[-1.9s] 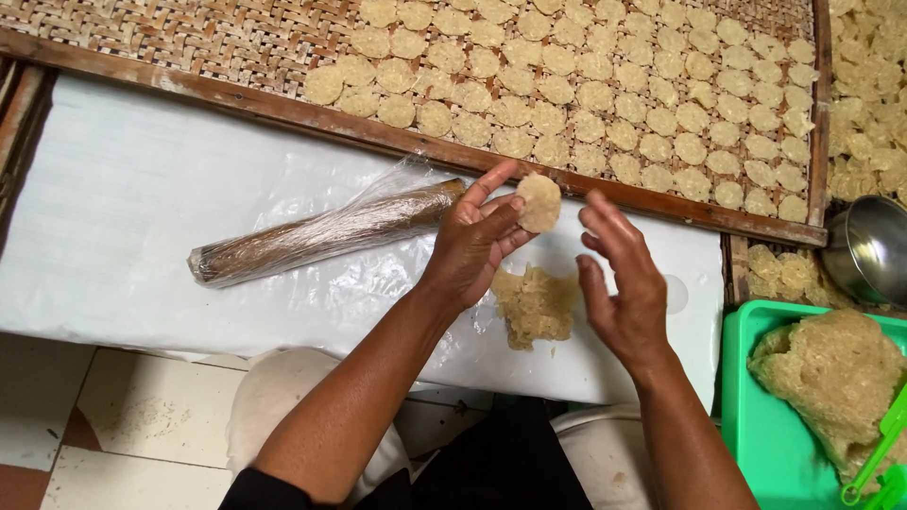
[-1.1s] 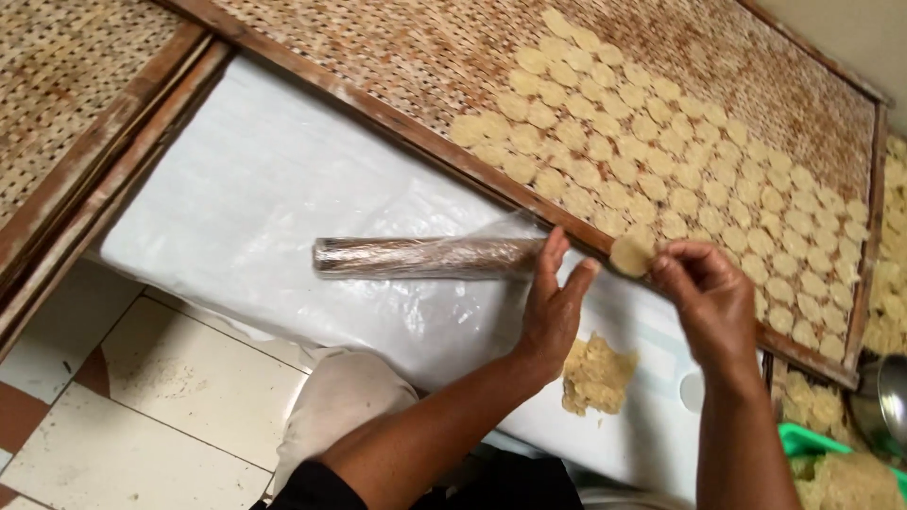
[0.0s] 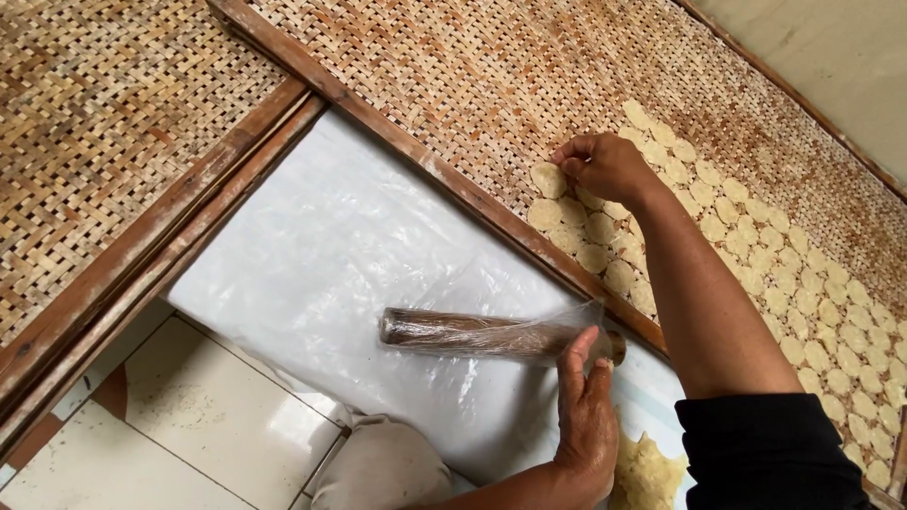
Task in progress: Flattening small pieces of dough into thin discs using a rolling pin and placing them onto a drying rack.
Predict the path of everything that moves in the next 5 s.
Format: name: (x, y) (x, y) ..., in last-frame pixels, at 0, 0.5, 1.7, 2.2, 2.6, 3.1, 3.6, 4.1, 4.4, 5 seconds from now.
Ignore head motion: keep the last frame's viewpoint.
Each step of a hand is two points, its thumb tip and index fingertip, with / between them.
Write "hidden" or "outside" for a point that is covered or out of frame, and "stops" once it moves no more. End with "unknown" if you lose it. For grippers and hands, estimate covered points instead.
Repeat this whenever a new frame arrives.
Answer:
plastic-wrapped wooden rolling pin: (499, 337) (499, 337) (499, 337) (499, 337) (499, 337) (499, 337) (509, 349) (690, 426) (694, 470) (687, 471)
thin round dough disc: (544, 214) (544, 214) (540, 186) (534, 204) (534, 208) (545, 229) stops
left hand: (599, 368)/(599, 333) (602, 371)/(612, 342) (607, 373)/(623, 350) (609, 377)/(621, 346) (609, 378)/(619, 345) (606, 378)/(620, 342) (609, 312)/(618, 287) (674, 427)/(659, 378) (689, 469)/(678, 431) (648, 449)/(696, 411)
right hand: (566, 167)/(555, 167) (565, 171)/(552, 157) (551, 183)/(551, 174) (555, 208)/(551, 206) (557, 221)/(556, 208) (567, 208)/(572, 207) (574, 376)/(570, 342) (747, 500)/(735, 452) outside/(720, 502) (726, 490)/(725, 451)

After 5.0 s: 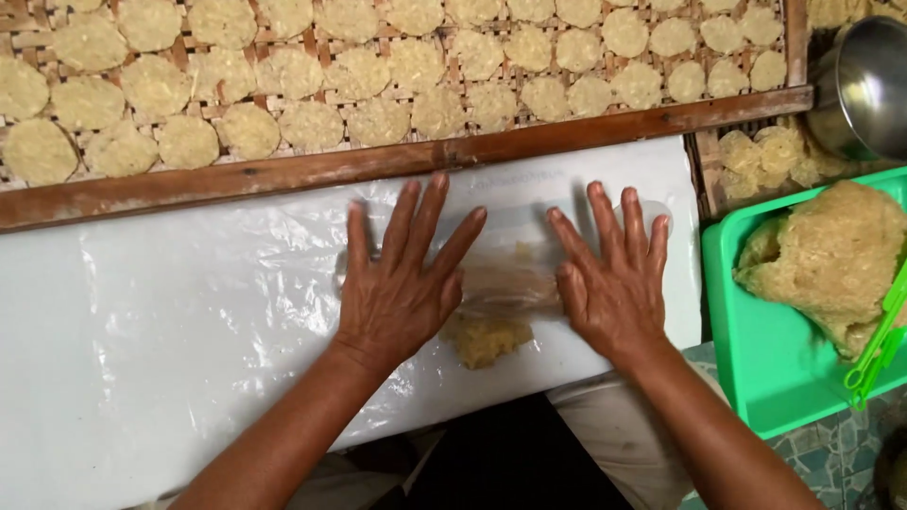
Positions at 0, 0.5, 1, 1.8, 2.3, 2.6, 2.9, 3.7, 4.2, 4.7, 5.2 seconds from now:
plastic-wrapped wooden rolling pin: (496, 288) (501, 285) (513, 287) (474, 333) (477, 261) (488, 250) (488, 295) (481, 302) (463, 254) (209, 315) (187, 341)
small translucent plastic cutter cup: (653, 222) (653, 222) (653, 222) (653, 222) (653, 222) (653, 222) (653, 222) (653, 222) (653, 222) (601, 265) (456, 289)
left hand: (460, 276)/(478, 207) (482, 204)/(490, 129) (492, 271)/(495, 203) (443, 354)/(444, 287) (444, 214)/(452, 146) (460, 181)/(457, 103) (457, 271)/(458, 199) (457, 296)/(451, 226) (418, 269)/(431, 216) (204, 353)/(163, 293) (248, 342)/(205, 266)
right hand: (562, 268)/(560, 209) (583, 223)/(584, 161) (566, 277)/(573, 208) (530, 345)/(534, 281) (532, 214)/(535, 140) (536, 174)/(542, 90) (532, 249)/(537, 180) (529, 278)/(540, 205) (667, 210)/(664, 166) (603, 289)/(588, 241) (480, 306)/(439, 273)

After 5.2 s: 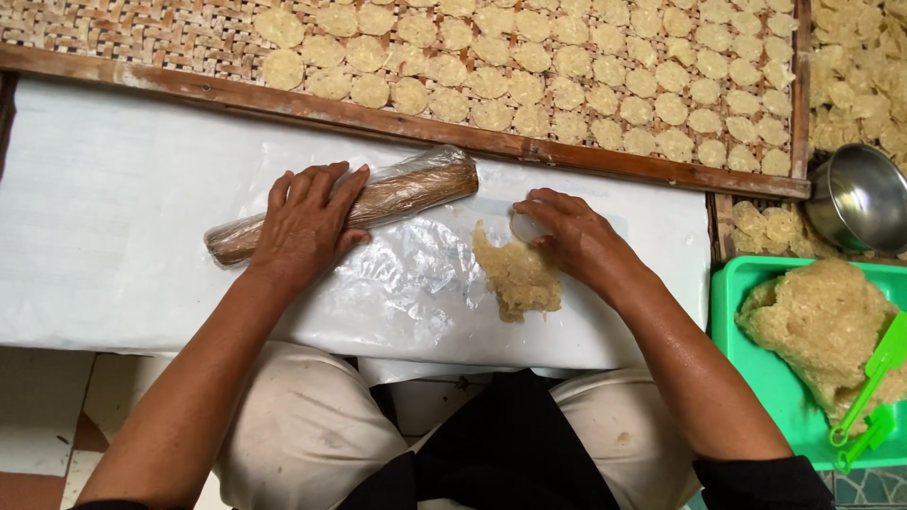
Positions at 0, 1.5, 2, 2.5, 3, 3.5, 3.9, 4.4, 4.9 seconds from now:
plastic-wrapped wooden rolling pin: (344, 207) (348, 225) stops
small translucent plastic cutter cup: (529, 225) (528, 217) (529, 219) (539, 219) (641, 218) (647, 206) stops
thin round dough disc: hidden hidden hidden hidden (535, 220) (529, 215) (562, 196) (521, 51) outside
left hand: (368, 236)/(365, 169) (440, 213)/(461, 147) (435, 228)/(460, 164) (439, 226)/(463, 169) (441, 225)/(465, 167) (448, 222)/(471, 165) (453, 220)/(476, 164) (441, 221)/(470, 177) (458, 244)/(471, 171)
right hand: (543, 244)/(519, 212) (530, 238)/(529, 199) (548, 239)/(521, 214) (546, 235)/(534, 199) (630, 236)/(641, 190) (543, 234)/(543, 213) (588, 192)/(580, 172) (562, 28)/(554, 11) outside

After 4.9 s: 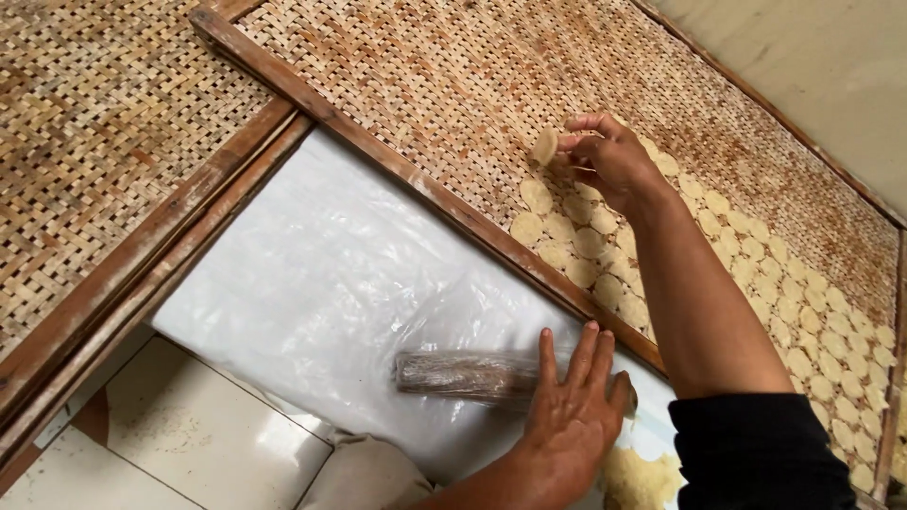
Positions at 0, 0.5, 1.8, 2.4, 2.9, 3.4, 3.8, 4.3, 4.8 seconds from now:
plastic-wrapped wooden rolling pin: (513, 380) (513, 380) (513, 380) (513, 380) (513, 380) (513, 380) (515, 381) (548, 392) (680, 472)
thin round dough disc: (546, 146) (553, 163) (578, 189) (575, 176) (557, 175) (553, 179) (560, 192) stops
left hand: (575, 439)/(612, 380) (589, 430)/(614, 377) (547, 404)/(568, 344) (548, 432)/(578, 353) (557, 433)/(583, 357) (554, 437)/(582, 361) (522, 413)/(551, 329) (545, 410)/(561, 378) (640, 478)/(675, 451)
right hand: (572, 137)/(567, 125) (578, 163)/(585, 153) (616, 208)/(581, 175) (605, 172)/(595, 131) (594, 191)/(580, 150) (567, 190)/(557, 172) (592, 237)/(571, 200) (613, 446)/(613, 398) outside/(695, 503)

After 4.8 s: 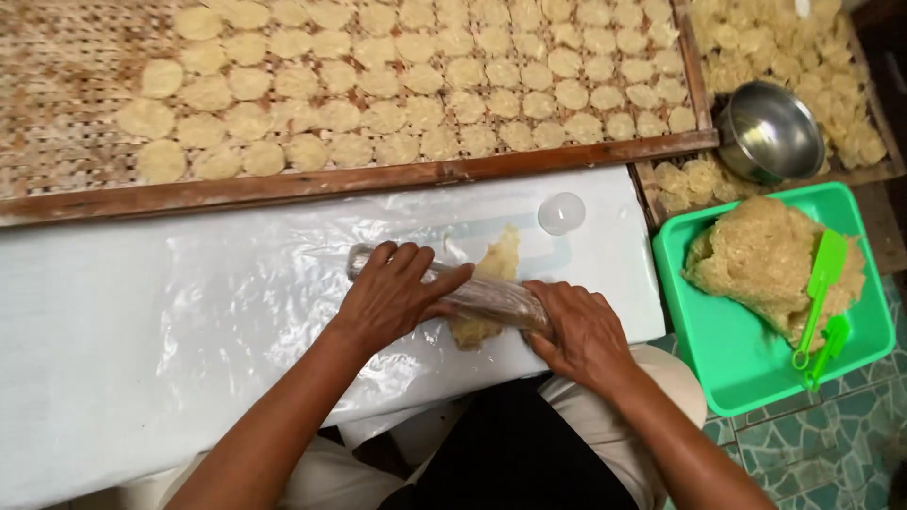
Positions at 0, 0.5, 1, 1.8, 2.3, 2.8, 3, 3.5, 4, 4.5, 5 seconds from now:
plastic-wrapped wooden rolling pin: (461, 289) (482, 289) (500, 265) (489, 282) (341, 205) (450, 271) (484, 301) (508, 271) (499, 263) (513, 292) (351, 270)
left hand: (455, 307)/(469, 263) (482, 291)/(493, 252) (495, 219)/(513, 176) (480, 306)/(473, 262) (323, 247)/(286, 182) (420, 303)/(403, 252) (462, 321)/(450, 272) (495, 255)/(491, 201) (490, 243)/(478, 188) (487, 300)/(471, 249) (324, 314)/(308, 258)
right hand: (531, 339)/(525, 285) (544, 307)/(541, 265) (564, 229)/(567, 192) (552, 300)/(554, 256) (540, 253)/(527, 243) (564, 298)/(586, 224) (569, 325)/(564, 277) (561, 237)/(560, 193) (559, 230)/(559, 185) (571, 274)/(571, 230) (593, 234)/(585, 194)

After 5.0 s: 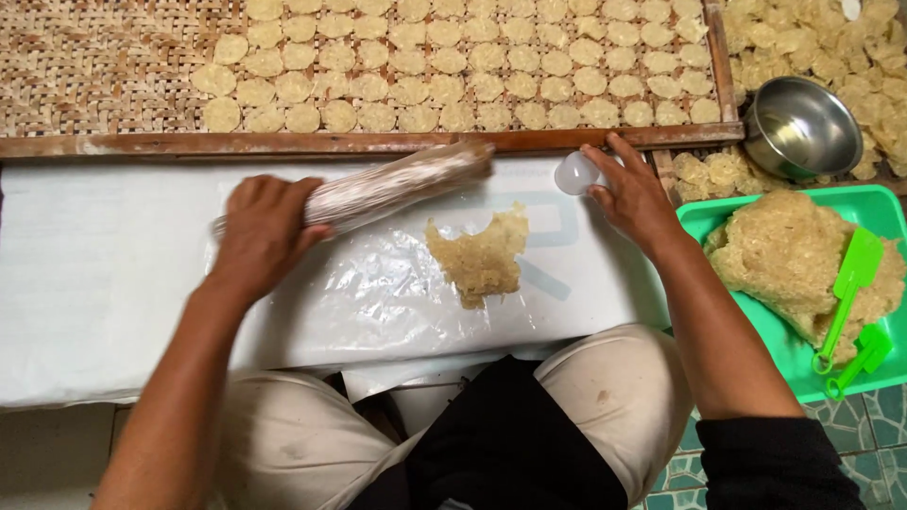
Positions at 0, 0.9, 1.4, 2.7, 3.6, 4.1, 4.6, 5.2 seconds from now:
plastic-wrapped wooden rolling pin: (354, 197) (282, 227) stops
small translucent plastic cutter cup: (578, 173) (494, 223) (487, 220) (489, 217) (492, 216) (533, 182) (552, 183) (574, 186)
left hand: (328, 233)/(318, 182) (325, 234)/(305, 173) (346, 219)/(313, 153) (355, 217)/(329, 150) (354, 218)/(330, 154) (355, 219)/(334, 154) (352, 218)/(339, 160) (341, 214)/(333, 162)
right hand: (591, 191)/(584, 150) (505, 238)/(486, 204) (495, 238)/(482, 202) (501, 235)/(483, 198) (498, 235)/(491, 189) (534, 194)/(538, 154) (553, 188)/(546, 185) (509, 209)/(517, 208)

